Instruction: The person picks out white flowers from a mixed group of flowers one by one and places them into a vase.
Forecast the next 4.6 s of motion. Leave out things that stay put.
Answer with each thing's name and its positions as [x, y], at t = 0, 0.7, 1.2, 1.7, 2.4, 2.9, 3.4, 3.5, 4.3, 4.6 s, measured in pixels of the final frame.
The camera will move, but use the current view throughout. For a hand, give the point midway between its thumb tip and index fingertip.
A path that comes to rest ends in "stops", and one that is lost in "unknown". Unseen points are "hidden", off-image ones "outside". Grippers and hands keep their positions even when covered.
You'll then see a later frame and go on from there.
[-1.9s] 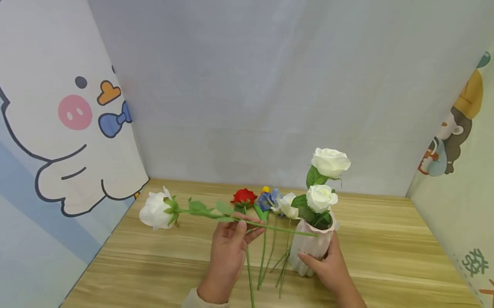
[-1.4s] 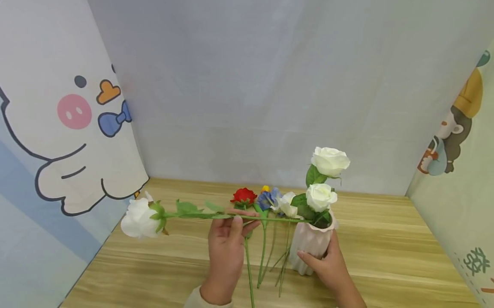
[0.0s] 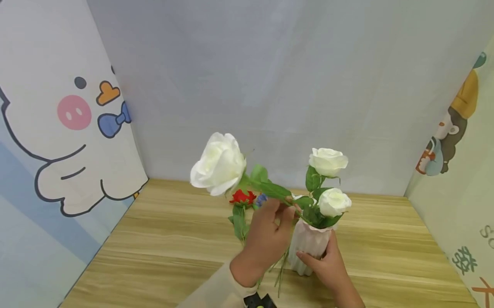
white rose with leafy stem: [219, 164] [243, 160] [261, 150] [266, 137] [280, 163] [273, 160] [283, 155] [287, 154] [290, 148] [301, 158]
left hand: [290, 204] [298, 208] [303, 208] [300, 202] [305, 214] [295, 201] [297, 201] [299, 201] [299, 204] [303, 208]

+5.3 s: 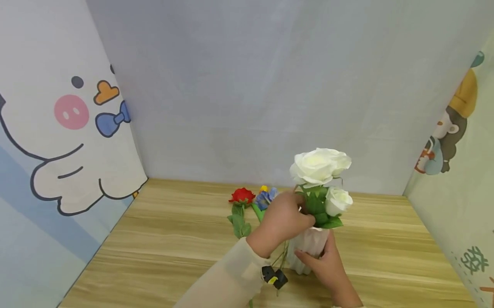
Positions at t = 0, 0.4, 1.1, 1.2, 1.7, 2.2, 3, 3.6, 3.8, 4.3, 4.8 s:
white rose with leafy stem: [313, 168] [293, 168] stops
white iris with yellow streaks: hidden hidden [286, 204] [286, 204] [286, 204] [287, 204] [281, 198] [264, 195] [258, 196] [237, 189] [219, 199]
left hand: [300, 214] [296, 210] [275, 217] [276, 218] [278, 218] [278, 220] [280, 218] [262, 216] [258, 218] [247, 212] [245, 207]

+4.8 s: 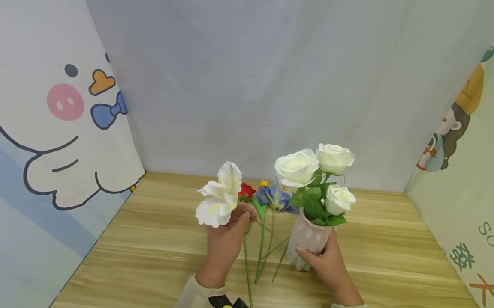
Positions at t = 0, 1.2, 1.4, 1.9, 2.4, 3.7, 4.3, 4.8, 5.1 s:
white iris with yellow streaks: [220, 196] [182, 217] [186, 216] [210, 203] [232, 182] [298, 188] [303, 204] [310, 206] [311, 210]
left hand: [245, 204] [228, 208] [230, 207] [249, 200] [267, 190] [299, 200] [301, 199] [304, 203] [305, 206]

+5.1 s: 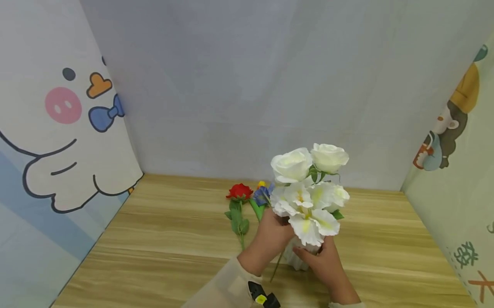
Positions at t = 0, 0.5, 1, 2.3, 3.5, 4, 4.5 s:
white iris with yellow streaks: hidden hidden hidden hidden hidden [266, 147] [226, 137]
left hand: [300, 205] [296, 203] [289, 205] [286, 217] [278, 209] [271, 189] [261, 173]

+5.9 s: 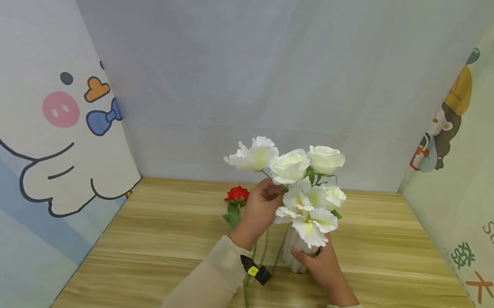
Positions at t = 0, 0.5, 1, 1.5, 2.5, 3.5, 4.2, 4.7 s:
white iris with yellow streaks: [252, 155] [256, 160] [253, 162] [253, 164] [271, 192] [274, 195] stops
left hand: [279, 190] [287, 197] [275, 183] [270, 173] [284, 192] [286, 195] unknown

